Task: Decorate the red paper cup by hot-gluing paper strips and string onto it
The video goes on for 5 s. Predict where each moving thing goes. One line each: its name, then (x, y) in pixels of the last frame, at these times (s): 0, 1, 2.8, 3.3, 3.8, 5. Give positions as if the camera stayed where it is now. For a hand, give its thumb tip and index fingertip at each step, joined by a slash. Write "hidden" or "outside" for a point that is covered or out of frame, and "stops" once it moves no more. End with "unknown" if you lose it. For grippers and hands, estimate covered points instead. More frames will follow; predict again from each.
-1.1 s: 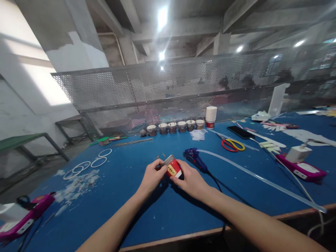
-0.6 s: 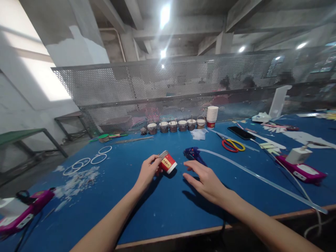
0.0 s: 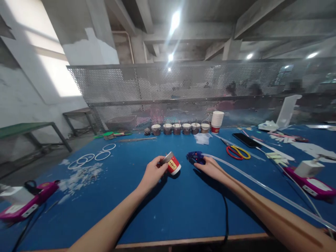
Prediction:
red paper cup: (173, 165) (173, 165) (160, 156) stops
blue hot glue gun: (196, 158) (190, 175) hidden (200, 158) stops
ball of twine: (147, 131) (147, 131) (147, 131) (149, 129) (127, 129) (188, 182)
left hand: (167, 165)/(169, 162) (169, 166)/(171, 167) (145, 135)/(143, 132) (149, 132)/(149, 129) (125, 130)/(125, 127) (161, 192)/(165, 193)
right hand: (195, 164)/(195, 163) (188, 177)/(191, 182) unknown

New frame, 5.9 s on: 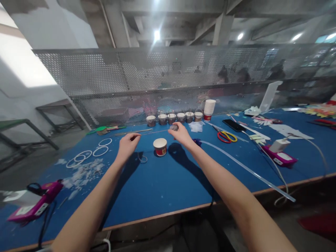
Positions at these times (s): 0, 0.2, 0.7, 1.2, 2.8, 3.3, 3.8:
ball of twine: (174, 127) (170, 128) (174, 131) hidden (199, 123) (230, 112) (210, 120)
length of twine: (144, 131) (147, 130) (146, 129) (147, 129) (136, 128) (150, 128) (165, 136)
left hand: (139, 137)/(142, 138) (139, 133)/(142, 133) (144, 135)/(147, 135) (140, 133)/(143, 133) (79, 130)/(81, 128) (91, 132)/(92, 132) (129, 122)/(127, 120)
right hand: (169, 131)/(168, 126) (164, 128)/(166, 125) (153, 130)/(150, 124) (156, 131)/(153, 128) (195, 131)/(187, 125) (222, 110)/(219, 105) (203, 118)/(205, 116)

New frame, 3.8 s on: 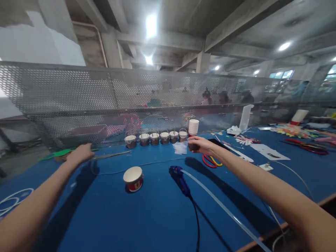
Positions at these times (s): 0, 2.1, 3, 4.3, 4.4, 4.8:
ball of twine: (194, 146) (185, 148) (192, 144) (194, 147) stops
red and yellow scissors: (211, 160) (211, 160) (211, 160) (217, 160) (214, 164) (201, 161)
length of twine: (142, 165) (152, 163) (161, 164) stops
right hand: (186, 143)/(188, 139) (179, 144)/(184, 142) (185, 139)/(186, 139) (209, 158)/(212, 160) (206, 158)/(211, 165) (199, 150)/(200, 162)

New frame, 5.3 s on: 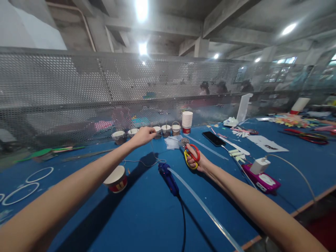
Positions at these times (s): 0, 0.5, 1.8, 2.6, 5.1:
red and yellow scissors: (190, 154) (191, 151) (188, 150) (188, 151) (203, 162)
length of twine: (144, 163) (143, 163) (105, 161) (105, 161) (110, 172)
left hand: (154, 134)/(156, 138) (149, 134)/(153, 133) (181, 133)/(182, 135) (178, 139)/(177, 142) (47, 167)/(50, 169)
right hand: (185, 143)/(189, 154) (186, 142)/(189, 151) (194, 138)/(187, 153) (181, 143)/(184, 150) outside

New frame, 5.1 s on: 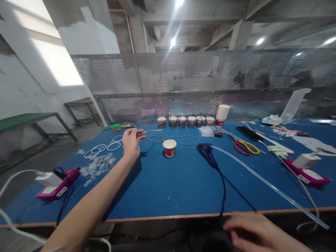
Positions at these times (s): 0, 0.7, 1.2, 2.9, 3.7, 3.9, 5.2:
blue hot glue gun: (207, 153) (207, 153) (207, 153) (207, 153) (207, 153) (207, 153) (193, 152)
length of twine: (168, 139) (183, 138) (182, 138) (175, 139) stops
left hand: (136, 128)/(137, 130) (160, 136)/(162, 137) (154, 136)/(156, 135) (166, 153)/(169, 148) (168, 154)/(171, 148) (168, 152)/(170, 148) (168, 151)/(171, 146)
right hand: (230, 237)/(222, 234) (156, 129)/(156, 134) (151, 129)/(152, 131) unknown

